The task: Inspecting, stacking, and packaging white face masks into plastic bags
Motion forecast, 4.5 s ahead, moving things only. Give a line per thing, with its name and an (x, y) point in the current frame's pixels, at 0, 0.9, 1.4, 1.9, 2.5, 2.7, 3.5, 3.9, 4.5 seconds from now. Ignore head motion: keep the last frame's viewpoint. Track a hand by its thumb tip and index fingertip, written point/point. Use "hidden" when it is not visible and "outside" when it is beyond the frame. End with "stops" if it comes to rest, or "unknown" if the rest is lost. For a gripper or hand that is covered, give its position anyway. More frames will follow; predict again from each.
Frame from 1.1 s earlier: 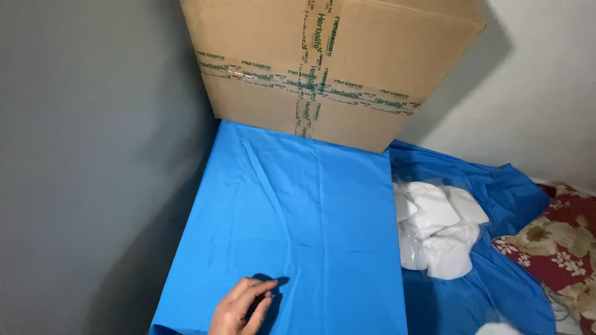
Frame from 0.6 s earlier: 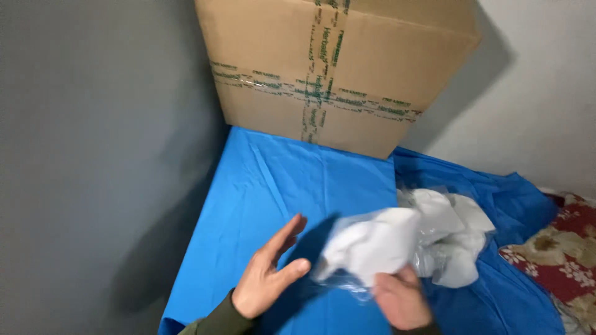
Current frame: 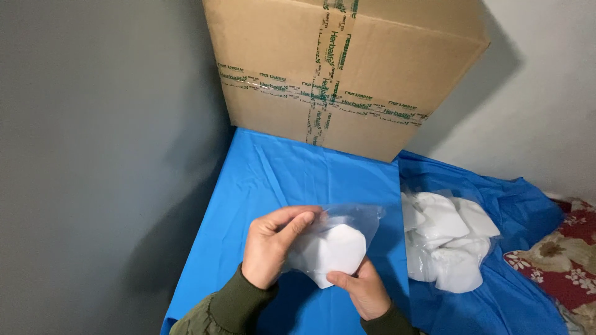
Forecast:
clear plastic bag: (333, 237) (254, 168) (246, 164) stops
stack of white face masks: (328, 253) (358, 261) (369, 238) (370, 225) (365, 216) stops
single white face mask: hidden hidden hidden hidden (347, 240) (317, 240) (311, 240) stops
left hand: (311, 218)/(320, 213) (278, 210)/(269, 176) (264, 231)/(261, 204) (291, 268)/(296, 250) (289, 262)/(281, 224) (296, 253)/(285, 216) (267, 236)/(274, 229) (271, 241)/(274, 228) (274, 237)/(271, 223)
right hand: (329, 271)/(336, 235) (373, 269)/(389, 242) (387, 241)/(400, 218) (386, 227)/(399, 204) (371, 252)/(372, 246) (346, 250)/(345, 246) (347, 257)/(324, 237) (339, 262)/(334, 238) (384, 227)/(402, 206)

